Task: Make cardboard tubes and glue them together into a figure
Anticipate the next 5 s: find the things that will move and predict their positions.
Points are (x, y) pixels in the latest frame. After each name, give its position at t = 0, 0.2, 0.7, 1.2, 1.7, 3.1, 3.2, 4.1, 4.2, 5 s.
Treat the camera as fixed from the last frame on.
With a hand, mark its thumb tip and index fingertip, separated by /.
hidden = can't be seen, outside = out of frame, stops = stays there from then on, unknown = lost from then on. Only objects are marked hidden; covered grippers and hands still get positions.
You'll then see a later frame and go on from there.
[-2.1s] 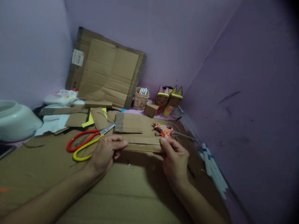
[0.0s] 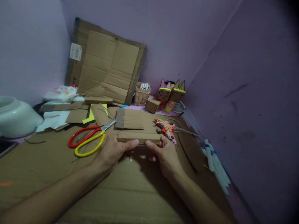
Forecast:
folded cardboard tube: (139, 138) (141, 138) (141, 137) (136, 136) (140, 157) (124, 134) (124, 133) (139, 158) (142, 151) (148, 136)
left hand: (142, 142)/(138, 134) (143, 146)/(140, 133) (141, 141)/(137, 135) (133, 137)/(132, 136) (135, 134)/(132, 143) unknown
right hand: (144, 142)/(149, 138) (144, 143)/(151, 138) (150, 140)/(157, 138) (167, 129)/(165, 130) (141, 153)/(134, 156) (154, 137)/(154, 143) (154, 137)/(154, 144) (137, 168)/(132, 147) (138, 165)/(133, 145) (144, 146)/(143, 145)

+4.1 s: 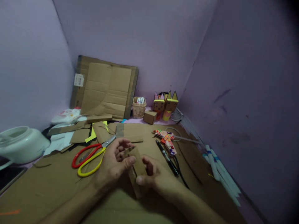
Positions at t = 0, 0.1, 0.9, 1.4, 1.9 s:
folded cardboard tube: (137, 172) (139, 165) (145, 149) (139, 116) (145, 124)
creased cardboard piece with taped edge: (129, 133) (129, 133) (129, 133) (129, 133) (127, 144)
left hand: (135, 157)/(129, 145) (136, 160)/(128, 141) (106, 132)/(106, 129) (111, 142)/(114, 139) (110, 157)/(116, 158)
right hand: (134, 183)/(130, 162) (135, 179)/(131, 160) (141, 160)/(141, 158) (138, 122)/(139, 120) (145, 128)/(144, 124)

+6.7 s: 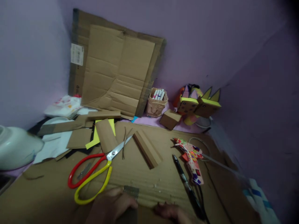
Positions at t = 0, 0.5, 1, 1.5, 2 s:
creased cardboard piece with taped edge: hidden (143, 209) (145, 212) outside (146, 219)

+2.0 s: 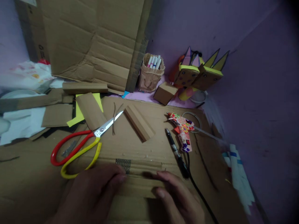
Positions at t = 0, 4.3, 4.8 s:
black marker pen: (176, 152) (163, 47) (145, 62)
right hand: (159, 190)/(157, 176) (165, 44)/(170, 35) (191, 137)/(196, 143)

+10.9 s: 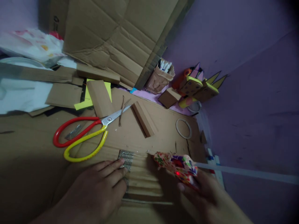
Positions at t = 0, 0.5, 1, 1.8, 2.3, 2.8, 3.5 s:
colorful patterned hot glue gun: (177, 166) (161, 164) (169, 165) (187, 168) (196, 167) (177, 136) (185, 173)
left hand: (123, 189)/(130, 183) (123, 185)/(129, 183) (121, 186)/(131, 182) (116, 190)/(125, 184) (111, 191)/(125, 181) (117, 188)/(127, 180) (115, 189)/(127, 182)
right hand: (177, 181)/(171, 169) (165, 179)/(154, 163) (170, 181)/(162, 167) (186, 181)/(181, 172) (192, 181)/(186, 169) (177, 145)/(174, 143) (186, 187)/(183, 176)

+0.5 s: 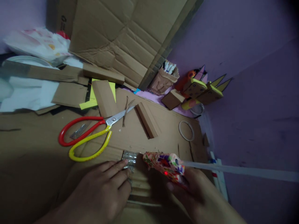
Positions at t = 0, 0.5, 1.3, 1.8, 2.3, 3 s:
colorful patterned hot glue gun: (165, 166) (173, 168) (190, 171) (200, 170) (181, 138) (188, 175)
left hand: (127, 186)/(133, 184) (125, 187)/(134, 183) (119, 191)/(128, 185) (115, 192)/(128, 182) (121, 189)/(130, 181) (119, 190)/(131, 183)
right hand: (168, 181)/(157, 165) (174, 183)/(165, 169) (190, 184)/(184, 175) (196, 184)/(189, 172) (180, 147)/(177, 144) (189, 190)/(186, 179)

